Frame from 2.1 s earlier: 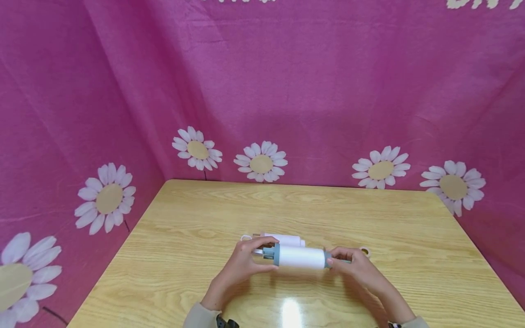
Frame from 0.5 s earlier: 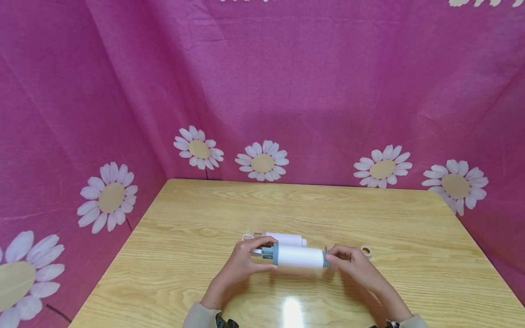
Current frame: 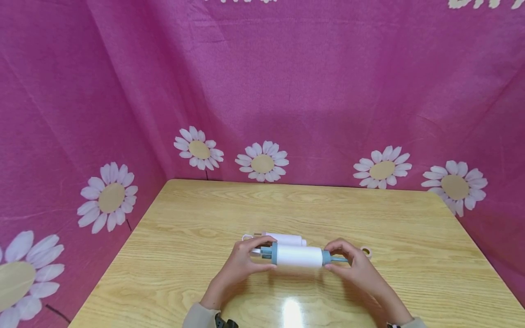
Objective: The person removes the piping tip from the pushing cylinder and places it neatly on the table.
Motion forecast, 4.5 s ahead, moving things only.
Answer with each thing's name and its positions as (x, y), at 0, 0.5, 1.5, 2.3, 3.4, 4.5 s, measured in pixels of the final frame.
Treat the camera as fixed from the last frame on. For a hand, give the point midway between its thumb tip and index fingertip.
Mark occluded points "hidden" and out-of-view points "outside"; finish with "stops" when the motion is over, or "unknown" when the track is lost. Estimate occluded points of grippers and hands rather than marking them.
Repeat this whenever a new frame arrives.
white piping cylinder with blue handle: (290, 255) (291, 256) (290, 255) (291, 255) (289, 254) (281, 266)
left hand: (280, 249) (280, 249) (279, 250) (280, 250) (278, 248) (271, 260)

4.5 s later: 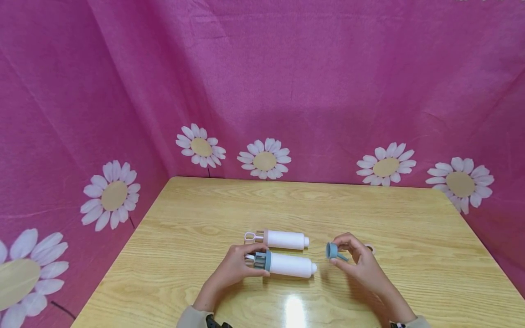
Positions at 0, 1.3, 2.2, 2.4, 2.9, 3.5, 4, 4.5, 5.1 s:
white piping cylinder with blue handle: (283, 264) (279, 267) (279, 262) (279, 261) (278, 257) (279, 253) stops
blue screw ring: (331, 251) (331, 250) (332, 250) (332, 250) (332, 251) (323, 251) (309, 256) (304, 259) (300, 256)
blue piping tip: (342, 256) (342, 257) (342, 257) (342, 257) (342, 257) (333, 258) (320, 262) (314, 264) (309, 259)
left hand: (273, 258) (270, 262) (268, 252) (268, 251) (266, 247) (280, 245) (298, 253) (303, 256) (300, 252)
right hand: (332, 247) (331, 247) (332, 247) (331, 247) (331, 247) (323, 248) (310, 254) (305, 258) (311, 253)

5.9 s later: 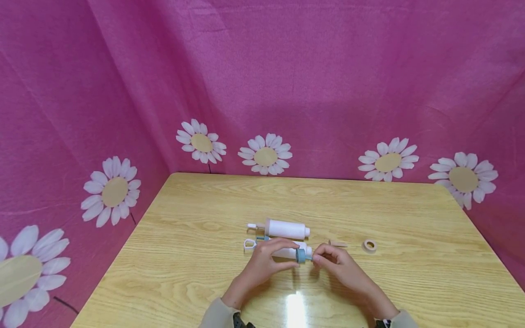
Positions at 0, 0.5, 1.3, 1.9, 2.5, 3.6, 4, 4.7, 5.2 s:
blue screw ring: (301, 256) (303, 261) (302, 260) (304, 263) (310, 256) (333, 256) (344, 257) (365, 258) (376, 258)
blue piping tip: (309, 258) (296, 259) (296, 259) (296, 261) (297, 255) (302, 255) (310, 255) (327, 254) (331, 255)
left hand: (301, 253) (302, 257) (301, 255) (300, 257) (297, 252) (302, 252) (309, 252) (325, 252) (330, 252)
right hand: (314, 255) (313, 257) (306, 253) (305, 258) (310, 253) (334, 252) (344, 252) (364, 253) (374, 254)

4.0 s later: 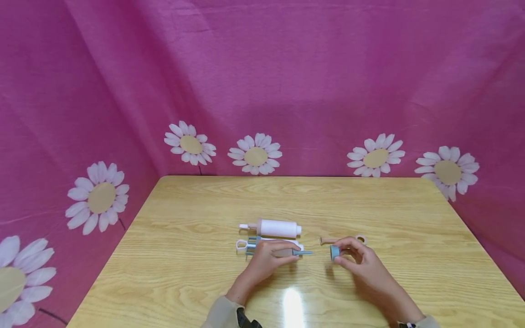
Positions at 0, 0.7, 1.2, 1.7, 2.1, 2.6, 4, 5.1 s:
blue screw ring: (335, 253) (355, 254) (366, 253) (366, 255) (368, 257) (370, 260) stops
blue piping tip: (302, 252) (318, 251) (322, 251) (323, 253) (324, 254) (327, 255) (332, 256) (333, 256)
left hand: (301, 250) (316, 249) (321, 249) (321, 251) (321, 252) (324, 254) (329, 254) (329, 255)
right hand: (335, 248) (354, 248) (364, 248) (363, 250) (365, 254) (366, 257) (365, 257) (369, 248)

